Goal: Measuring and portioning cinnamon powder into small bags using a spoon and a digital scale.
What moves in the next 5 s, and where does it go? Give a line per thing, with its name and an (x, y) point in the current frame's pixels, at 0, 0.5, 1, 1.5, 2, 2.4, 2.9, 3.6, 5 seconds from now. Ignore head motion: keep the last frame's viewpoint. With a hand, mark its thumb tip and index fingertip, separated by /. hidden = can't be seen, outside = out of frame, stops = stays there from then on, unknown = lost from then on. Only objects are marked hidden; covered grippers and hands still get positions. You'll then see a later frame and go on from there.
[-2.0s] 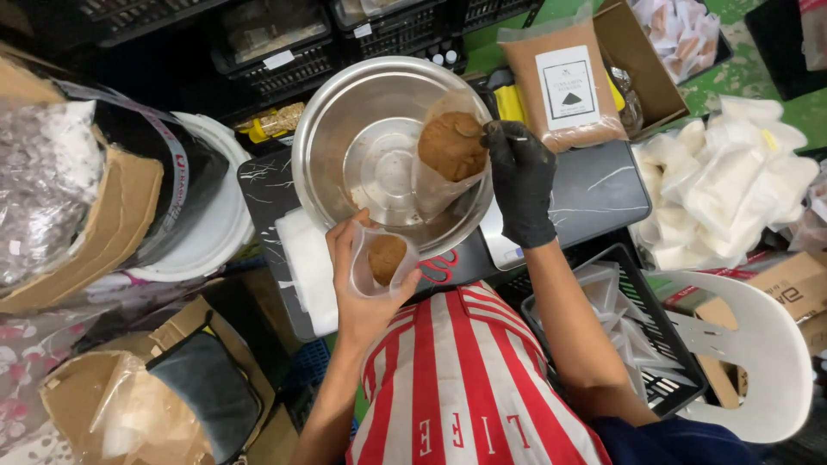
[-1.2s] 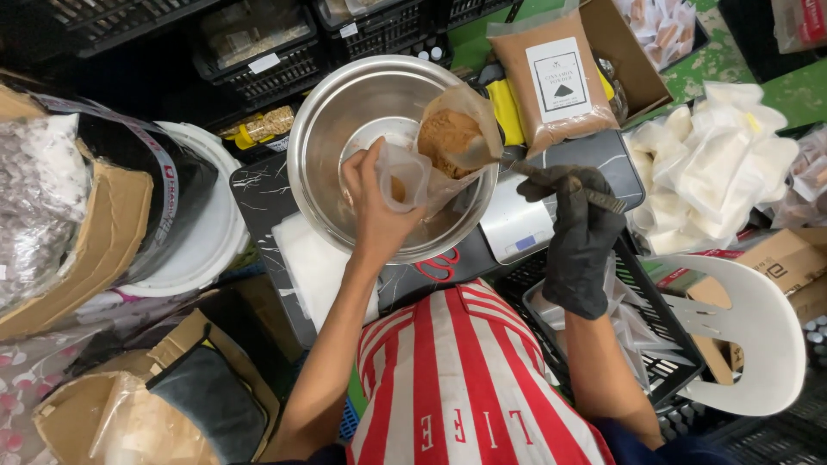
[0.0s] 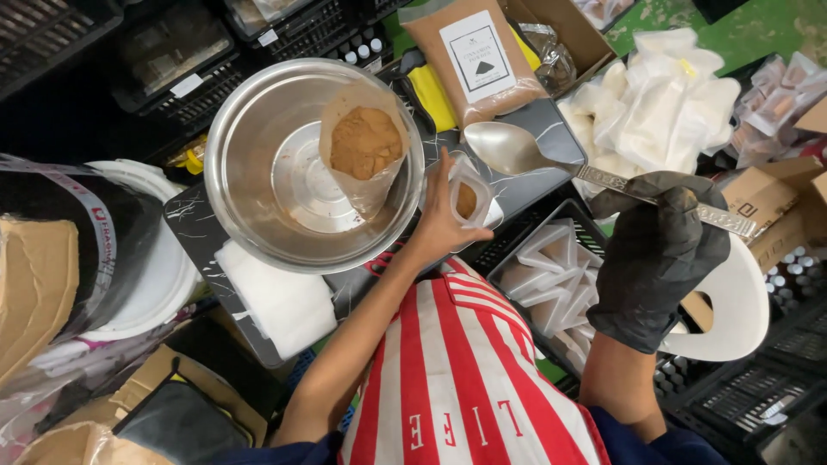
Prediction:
small clear pouch of cinnamon: (467, 196) (468, 200) (472, 198) (425, 239) (287, 292) (271, 280) (267, 264) (281, 257) (424, 228)
metal spoon: (588, 173) (564, 151) (584, 159) (492, 149) (388, 116) (385, 126) (401, 137) (402, 136) (519, 218)
left hand: (491, 236)/(442, 151) (409, 250)/(381, 212) (496, 247)/(444, 159) (462, 259)/(413, 188) (342, 285)/(262, 243) (328, 278)/(250, 234) (321, 265)/(243, 217) (332, 257)/(259, 206) (453, 253)/(416, 180)
right hand: (676, 195)/(640, 188) (650, 154)/(613, 156) (665, 157)/(628, 175) (520, 135)/(510, 136) (391, 98)/(387, 111) (392, 109)/(386, 119) (427, 128)/(414, 131) (421, 125)/(408, 135) (591, 262)/(567, 242)

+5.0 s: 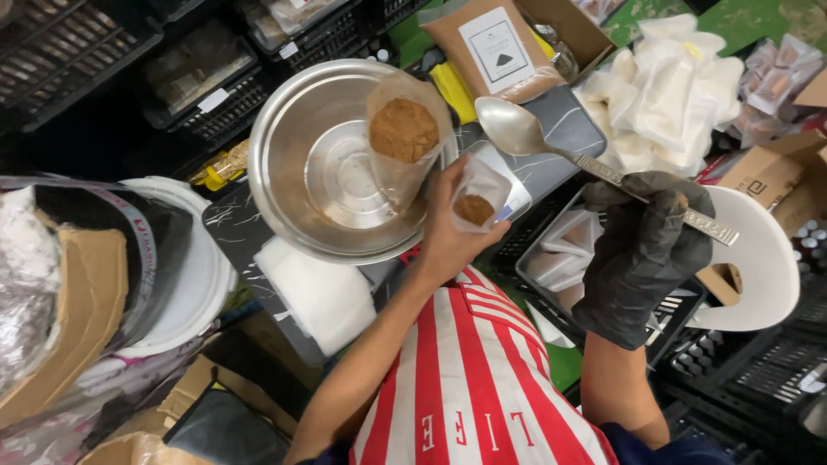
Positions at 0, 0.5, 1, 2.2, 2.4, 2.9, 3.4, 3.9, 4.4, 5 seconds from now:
small clear pouch of cinnamon: (478, 200) (504, 172) (504, 175) (497, 205) (445, 239) (369, 244) (369, 236) (377, 235) (379, 216) (384, 170)
metal spoon: (591, 167) (642, 141) (596, 122) (552, 115) (472, 110) (439, 105) (439, 103) (437, 105) (459, 111) (426, 193)
left hand: (504, 224)/(466, 156) (530, 223)/(474, 146) (485, 231)/(452, 189) (524, 219)/(484, 160) (483, 248)/(424, 193) (406, 245)/(343, 204) (407, 239)/(346, 194) (415, 237)/(355, 190) (419, 223)/(354, 174) (404, 187)/(348, 142)
right hand: (672, 193)/(638, 185) (721, 150)/(683, 151) (675, 117)/(636, 125) (595, 98)/(574, 108) (472, 96)/(467, 105) (449, 88)/(441, 102) (464, 87)/(448, 99) (460, 88)/(442, 98) (485, 97)/(465, 107) (442, 207)/(438, 205)

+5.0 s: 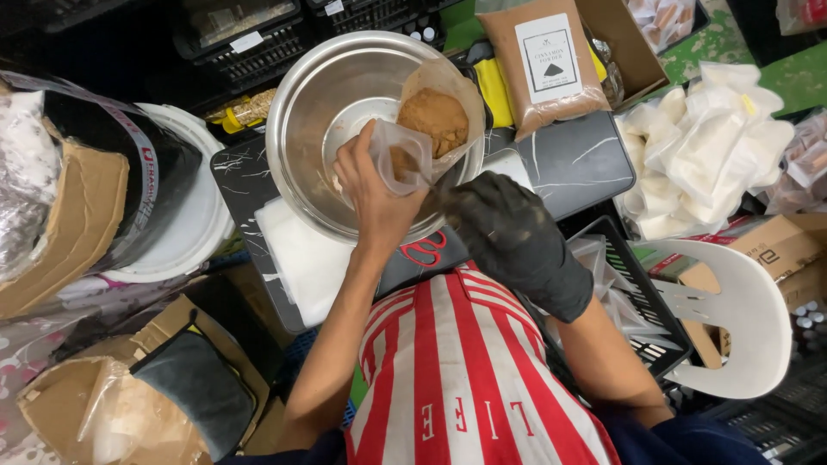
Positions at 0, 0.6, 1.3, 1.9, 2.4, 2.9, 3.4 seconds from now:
small clear pouch of cinnamon: (402, 159) (528, 205) (544, 198) (547, 194) (525, 218) (414, 305) (332, 306)
metal spoon: (439, 196) (701, 206) (687, 181) (735, 216) (625, 164) (443, 145) (443, 145)
left hand: (418, 181)/(371, 122) (546, 228)/(534, 160) (491, 243)/(467, 197) (560, 245)/(525, 151) (541, 246)/(521, 166) (417, 348)/(375, 169) (319, 361)/(340, 217)
right hand: (452, 216)/(449, 212) (771, 233)/outside (787, 181)/(737, 186) outside/(771, 229) (683, 172)/(656, 165) (460, 168)/(484, 107) (382, 284)/(387, 262)

